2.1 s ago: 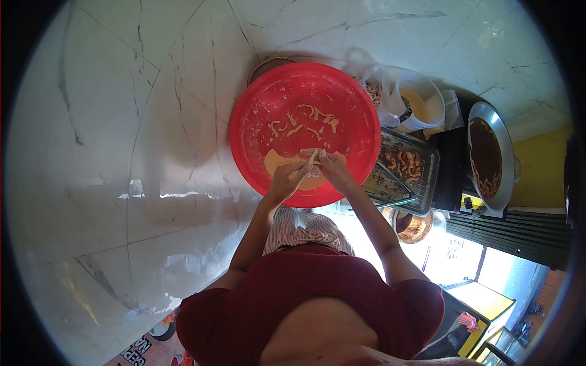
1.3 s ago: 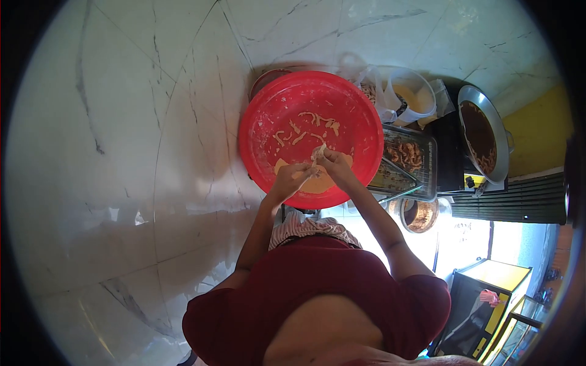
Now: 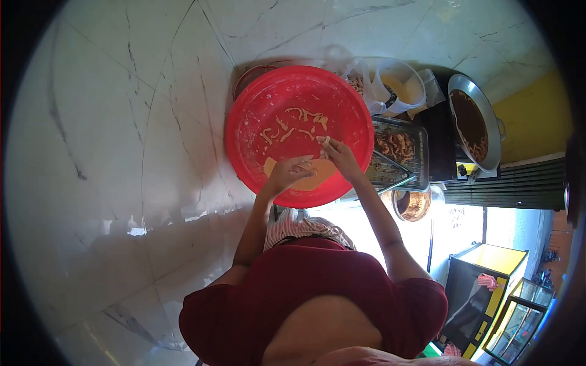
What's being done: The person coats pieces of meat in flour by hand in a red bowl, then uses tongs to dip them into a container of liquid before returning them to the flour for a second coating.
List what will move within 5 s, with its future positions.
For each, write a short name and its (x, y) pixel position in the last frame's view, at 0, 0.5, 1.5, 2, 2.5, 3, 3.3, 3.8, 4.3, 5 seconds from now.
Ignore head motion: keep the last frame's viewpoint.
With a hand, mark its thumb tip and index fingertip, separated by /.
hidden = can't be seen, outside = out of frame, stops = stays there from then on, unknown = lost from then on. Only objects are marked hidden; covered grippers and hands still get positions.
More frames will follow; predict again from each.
flour-coated meat strip: hidden hidden hidden hidden hidden (296, 172) (298, 166) (290, 157) (298, 159) (297, 158)
left hand: (311, 170)/(310, 161) (273, 167)/(274, 160) (274, 167)/(276, 161) (270, 169)/(271, 161) (267, 168)/(269, 161) (272, 167)/(274, 161) (278, 169)/(276, 162) (293, 167)/(299, 164) (296, 170)/(302, 169) (295, 171)/(298, 169)
right hand: (326, 142)/(317, 140) (319, 165)/(317, 157) (314, 176)/(316, 170) (292, 184)/(296, 174) (301, 176)/(303, 167) (297, 178)/(300, 174) (297, 171)/(299, 169) (300, 155)/(288, 157) (299, 159)/(288, 158) (297, 153)/(290, 159)

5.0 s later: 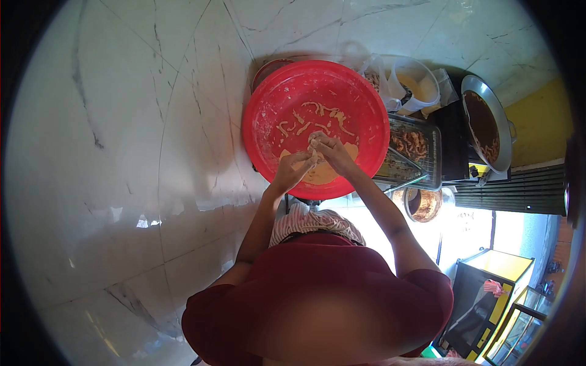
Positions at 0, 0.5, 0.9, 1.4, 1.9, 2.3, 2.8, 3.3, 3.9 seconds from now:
flour-coated meat strip: (315, 148) (313, 147) (313, 149) (314, 145) (334, 112) stops
left hand: (313, 160)/(316, 159) (310, 160)/(315, 159) (309, 160)/(313, 159) (307, 157)/(309, 153) (283, 145)/(286, 141) (282, 146)/(285, 141) (305, 155)/(301, 148) (308, 158)/(311, 157) (308, 158)/(310, 157)
right hand: (315, 143)/(309, 148) (313, 146)/(305, 148) (315, 148)/(307, 149) (317, 144)/(309, 147) (312, 153)/(309, 145) (311, 175)/(314, 166) (308, 148)/(306, 146) (311, 144)/(304, 149) (313, 144)/(303, 149)

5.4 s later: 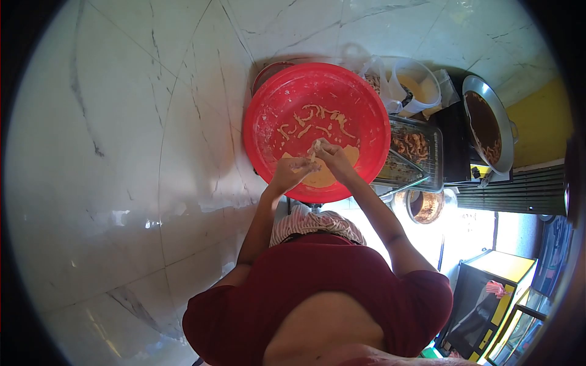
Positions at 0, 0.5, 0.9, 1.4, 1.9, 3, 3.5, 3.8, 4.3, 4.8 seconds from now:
flour-coated meat strip: (314, 149) (307, 157) (335, 125) (335, 125) (335, 125) (335, 125) (335, 125) (335, 125) hidden hidden
flour-coated meat strip: hidden hidden hidden hidden (302, 156) (311, 153) (311, 156) (311, 158) (318, 129) (316, 135)
left hand: (314, 167)/(316, 165) (305, 168)/(307, 165) (295, 161)/(295, 155) (290, 162)/(290, 156) (298, 160)/(297, 157) (313, 164)/(314, 161) (310, 164)/(314, 161) (311, 165)/(314, 165) (286, 159)/(286, 154) (281, 163)/(281, 156)
right hand: (316, 148)/(307, 151) (314, 153)/(304, 155) (333, 136)/(338, 131) (312, 183)/(316, 170) (311, 161)/(311, 160) (317, 144)/(308, 151) (318, 144)/(308, 154) (314, 150)/(306, 160) (316, 125)/(321, 127) (308, 183)/(312, 176)

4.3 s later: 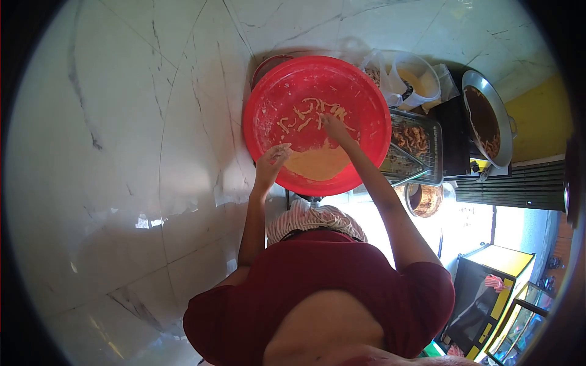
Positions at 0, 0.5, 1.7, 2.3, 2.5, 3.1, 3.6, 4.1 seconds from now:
left hand: (288, 152)/(288, 147) (283, 156)/(282, 149) (286, 156)/(283, 152) (284, 156)/(282, 154) (284, 156)/(282, 154) (282, 155)/(282, 153) (275, 153)/(277, 151) (276, 152)/(278, 150)
right hand: (316, 118)/(321, 120) (308, 177)/(313, 170) (306, 173)/(315, 164) (315, 157)/(307, 152) (313, 158)/(306, 153) (321, 173)/(314, 164) (317, 163)/(310, 160) (296, 166)/(294, 161)

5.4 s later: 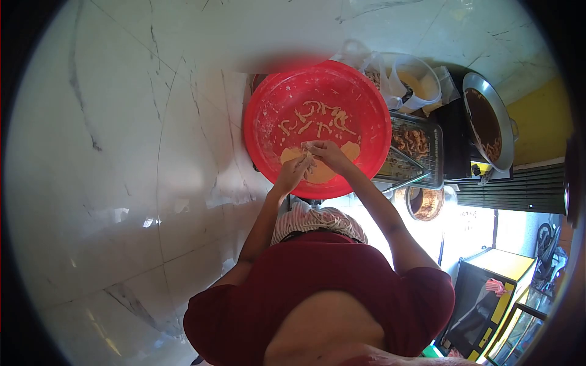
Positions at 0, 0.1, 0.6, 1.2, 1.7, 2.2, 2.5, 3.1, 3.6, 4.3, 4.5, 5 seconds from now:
dark kitchen tongs: (407, 92) (407, 92) (407, 92) (407, 92) (407, 92) (407, 92) (407, 92) (407, 92) (411, 88) (444, 87) (399, 95) (330, 125)
flour-coated meat strip: (307, 154) (307, 155) (312, 146) (313, 145) (312, 150) (305, 151) (300, 109) stops
left hand: (309, 159)/(313, 164) (308, 157)/(312, 162) (311, 155)/(311, 156) (311, 155)/(315, 157) (309, 155)/(313, 159) (299, 147)/(305, 150) (275, 133)/(281, 132) (300, 126)/(305, 127) (382, 121)/(384, 125) (404, 108)/(405, 118) (385, 94)/(411, 110) (340, 119)/(341, 117)
right hand: (312, 142)/(303, 145) (311, 143)/(301, 148) (313, 142)/(307, 141) (316, 141)/(307, 144) (314, 142)/(306, 147) (304, 138)/(301, 138) (300, 93)/(299, 91) (327, 147)/(328, 143) (408, 98)/(413, 82) (444, 100)/(449, 84) (420, 131)/(418, 115) (354, 143)/(351, 132)

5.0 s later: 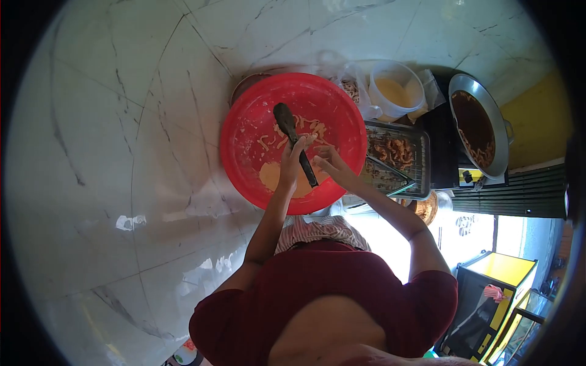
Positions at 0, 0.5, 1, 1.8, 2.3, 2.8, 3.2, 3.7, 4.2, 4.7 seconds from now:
dark kitchen tongs: (296, 143) (288, 147) (328, 124) (330, 117) (409, 88) (399, 94) (409, 86) (431, 77) (396, 95) (419, 79)
flour-coated meat strip: hidden (306, 125) (306, 125) (303, 107) (394, 67) (399, 71) (402, 74) (426, 53) (420, 51) (414, 50)
left hand: (302, 138)/(306, 134) (291, 156)/(290, 148) (286, 180)/(287, 175) (294, 173)/(296, 170) (335, 147)/(337, 144) (388, 110)/(388, 99) (388, 112)/(389, 97) (387, 114)/(388, 100) stops
right hand: (316, 162)/(317, 149) (298, 160)/(296, 156) (329, 133)/(333, 122) (332, 125)/(336, 118) (414, 101)/(417, 98) (399, 97)/(404, 95) (411, 90)/(416, 91) (440, 88)/(443, 85) (398, 100)/(403, 97) (423, 91)/(430, 82)

